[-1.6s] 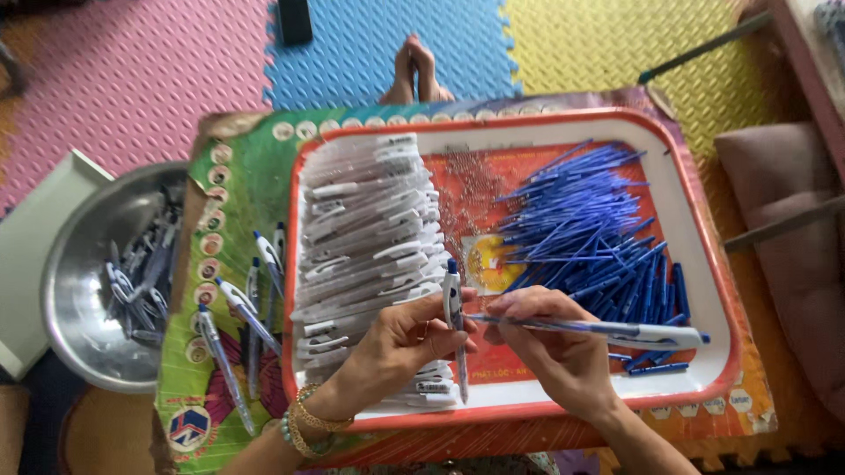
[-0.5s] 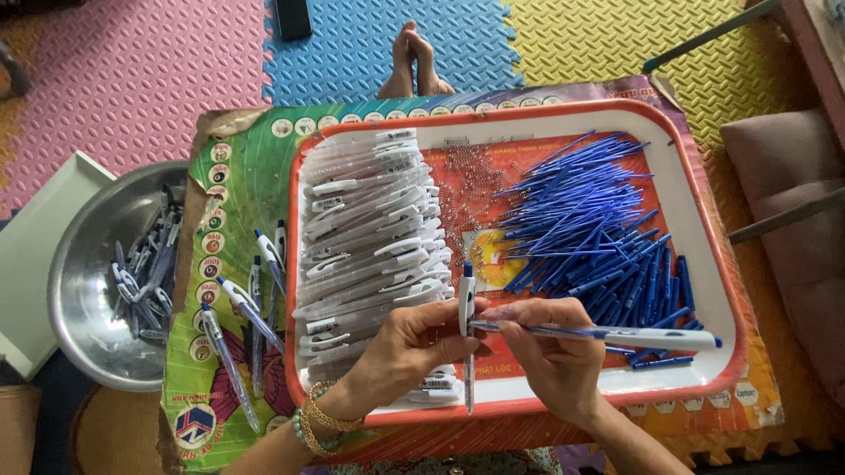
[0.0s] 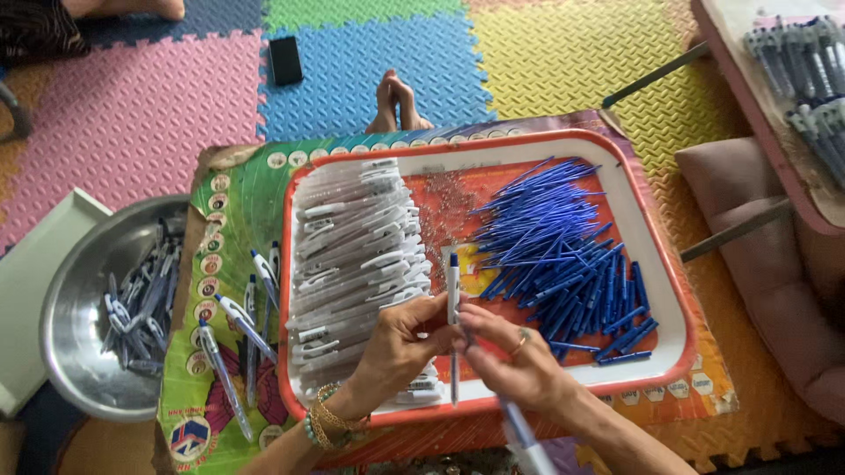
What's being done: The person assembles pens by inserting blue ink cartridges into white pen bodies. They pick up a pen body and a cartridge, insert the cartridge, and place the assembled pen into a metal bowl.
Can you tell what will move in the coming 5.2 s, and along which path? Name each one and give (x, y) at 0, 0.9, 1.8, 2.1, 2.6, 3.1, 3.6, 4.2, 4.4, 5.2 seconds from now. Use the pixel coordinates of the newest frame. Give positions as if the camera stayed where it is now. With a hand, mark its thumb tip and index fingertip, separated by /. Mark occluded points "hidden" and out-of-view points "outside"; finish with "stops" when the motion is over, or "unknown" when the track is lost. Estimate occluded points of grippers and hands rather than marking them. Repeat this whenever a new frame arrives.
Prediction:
white and blue click pen: (515, 422) (510, 242) (553, 256) (547, 245) (631, 233) (536, 261) (596, 238) (558, 250) (574, 226) (590, 235)
white pen with clear barrel: (454, 327) (453, 340) (457, 328) (462, 315) (412, 308) (479, 278) (416, 243) hidden hidden hidden
left hand: (462, 331)/(469, 301) (468, 343)/(486, 317) (443, 328)/(471, 302) (439, 313)/(470, 290) (413, 319)/(427, 293) (491, 279)/(492, 284) (414, 244)/(418, 250) (369, 269)/(377, 257) (366, 262)/(378, 249) (255, 318)/(225, 281)
right hand: (468, 352)/(459, 317) (487, 272)/(483, 282) (529, 270)/(546, 307) (526, 261)/(541, 307) (604, 260)/(614, 303) (526, 271)/(495, 273) (572, 257)/(571, 263) (557, 250)/(554, 242) (567, 234)/(568, 231) (577, 240)/(573, 221)

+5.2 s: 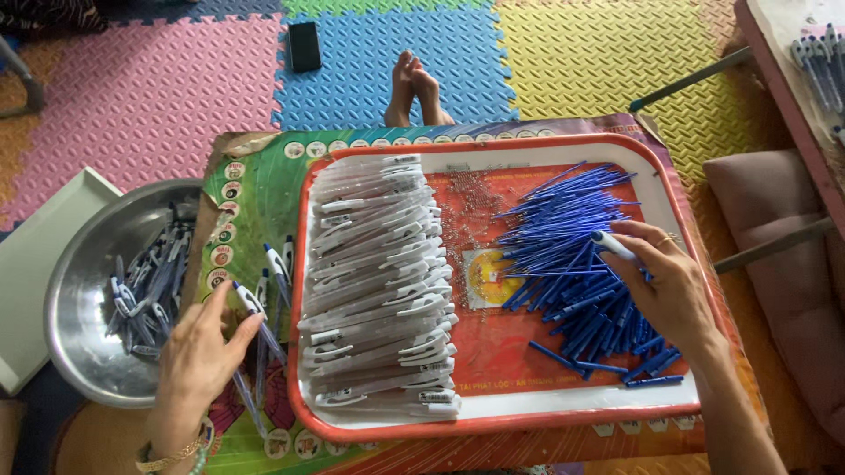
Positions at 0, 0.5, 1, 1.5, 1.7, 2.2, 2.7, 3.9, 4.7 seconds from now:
white and blue click pen: (623, 253) (686, 248) (616, 318) (570, 328) (569, 329) (570, 332) (569, 357) (589, 231) (549, 264)
white pen with clear barrel: (260, 322) (248, 322) (448, 346) (462, 349) (461, 351) (460, 348) (461, 348) (466, 408) (454, 305)
left hand: (259, 318)/(230, 277) (253, 314)/(234, 280) (445, 343)/(456, 276) (464, 355)/(482, 322) (466, 357)/(481, 326) (471, 354)/(482, 320) (469, 350)/(479, 321) (479, 408)/(499, 392) (480, 311)/(478, 317)
right hand: (609, 257)/(605, 237) (649, 263)/(620, 260) (551, 319)/(528, 326) (491, 337)/(508, 325) (492, 337)/(508, 326) (487, 332)/(501, 326) (478, 339)/(490, 351) (567, 265)/(545, 282) (527, 290)/(492, 297)

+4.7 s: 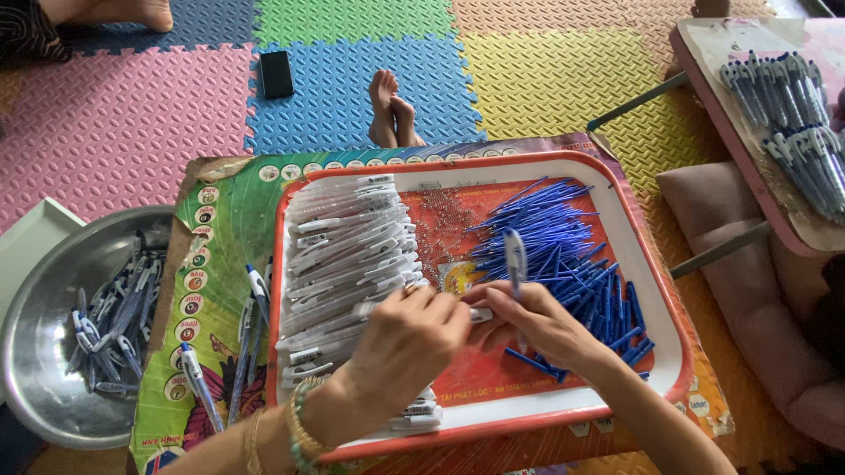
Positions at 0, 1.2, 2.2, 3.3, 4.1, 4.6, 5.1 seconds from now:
white and blue click pen: (516, 270) (525, 280) (552, 263) (572, 279) (604, 334) (578, 373) (569, 374)
white pen with clear barrel: (429, 313) (333, 240) hidden hidden hidden hidden hidden
white pen with clear barrel: (206, 396) (206, 396) (206, 396) (174, 385) (175, 388) (430, 366) (448, 372)
left hand: (455, 318)/(453, 323) (348, 240)/(362, 228) (456, 289)/(453, 288) (247, 368)/(219, 333) (185, 404)/(135, 367) (420, 371)/(426, 345) (448, 368)/(463, 345)
right hand: (497, 296)/(466, 304) (546, 273)/(521, 257) (569, 269)/(545, 249) (588, 286)/(548, 255) (565, 317)/(546, 303) (505, 375)/(498, 376) (485, 360)/(503, 361)

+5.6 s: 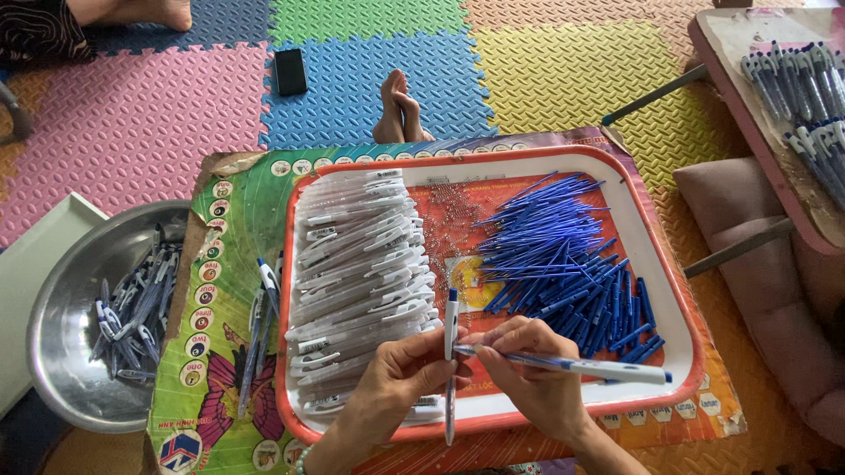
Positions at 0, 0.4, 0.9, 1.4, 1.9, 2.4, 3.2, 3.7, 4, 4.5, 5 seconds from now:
white and blue click pen: (565, 364) (519, 425) (560, 305) (636, 233) (626, 270) (539, 259) (582, 261) (568, 281) (570, 277) (610, 337) (620, 355)
white pen with clear barrel: (450, 364) (447, 356) (458, 385) (458, 408) (438, 323) (388, 276) (331, 223) hidden hidden hidden hidden
thin blue ink cartridge: hidden hidden hidden hidden (526, 277) (519, 280) (508, 283) (501, 290) hidden hidden hidden
left hand: (455, 367)/(471, 336) (453, 360)/(463, 325) (463, 385)/(489, 361) (471, 407)/(494, 386) (441, 329)/(458, 312) (469, 284)/(478, 291) (355, 228)/(365, 209) (450, 292)/(451, 300) (450, 276)/(452, 264) (275, 298)/(258, 266) (258, 326)/(247, 287)
right hand: (482, 351)/(501, 354) (467, 373)/(462, 356) (506, 311)/(483, 310) (588, 256)/(573, 268) (587, 277)/(574, 271) (518, 284)/(501, 292) (559, 278)/(551, 283) (552, 286)/(547, 297) (567, 285)/(559, 268) (587, 328)/(575, 316) (588, 329)/(576, 322)

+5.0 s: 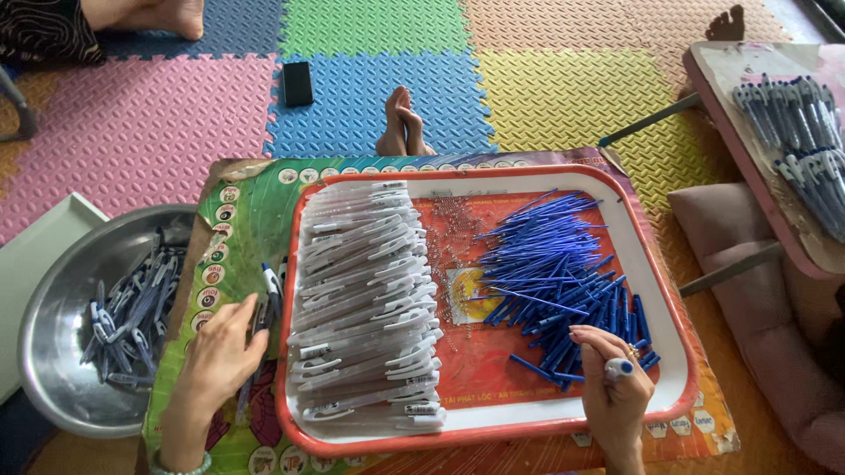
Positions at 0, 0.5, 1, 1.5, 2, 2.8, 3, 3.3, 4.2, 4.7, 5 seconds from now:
white and blue click pen: (618, 369) (656, 403) (601, 356) (567, 354) (569, 356) (572, 321) (561, 316) (555, 301) (593, 262) (605, 267) (599, 276)
white pen with clear barrel: (273, 293) (224, 341) (426, 366) (447, 363) (457, 359) (468, 385) (468, 396) (478, 391) (449, 336) (417, 253) (405, 279)
left hand: (260, 331)/(251, 292) (230, 332)/(223, 311) (429, 359)/(442, 331) (449, 358)/(475, 328) (461, 363)/(480, 328) (469, 386)/(498, 357) (471, 394)/(501, 364) (486, 395)/(512, 362) (437, 340)/(464, 325) (429, 269)/(434, 272) (395, 287)/(412, 280)
right hand: (588, 344)/(576, 336) (629, 378)/(590, 353) (520, 353)/(524, 344) (491, 349)/(496, 340) (488, 350)/(496, 345) (523, 319)/(500, 321) (511, 326)/(502, 335) (523, 305)/(537, 335) (559, 278)/(540, 282) (569, 270)/(553, 270) (568, 276)/(552, 273)

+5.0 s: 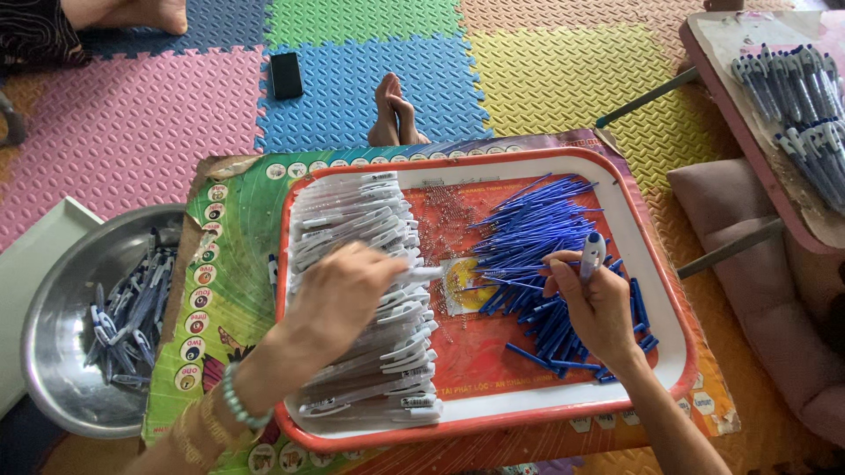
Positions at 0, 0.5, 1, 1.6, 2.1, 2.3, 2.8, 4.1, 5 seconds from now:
white and blue click pen: (590, 261) (586, 267) (616, 233) (619, 257) (636, 265) (632, 278) (601, 316) (541, 392) (560, 262)
white pen with dark button: (273, 273) (273, 273) (273, 273) (273, 273) (246, 301) (246, 309) (329, 332) (441, 348) (447, 395)
thin blue ink cartridge: (508, 281) (487, 298) hidden hidden (467, 262) stops
left hand: (384, 280)/(401, 273) (468, 314)/(471, 292) (458, 288)/(452, 287) (267, 307)/(245, 283) (253, 290)/(247, 271) (257, 293)/(249, 275) (332, 329)/(341, 285) (454, 346)/(466, 318) (464, 397)/(490, 368)
right hand: (559, 262)/(542, 260) (541, 278)/(522, 279) (582, 245)/(568, 259) (594, 277)/(582, 264) (608, 279)/(582, 286) (612, 278)/(579, 304) (535, 318)/(533, 320) (458, 346)/(461, 344) (526, 273)/(513, 297)

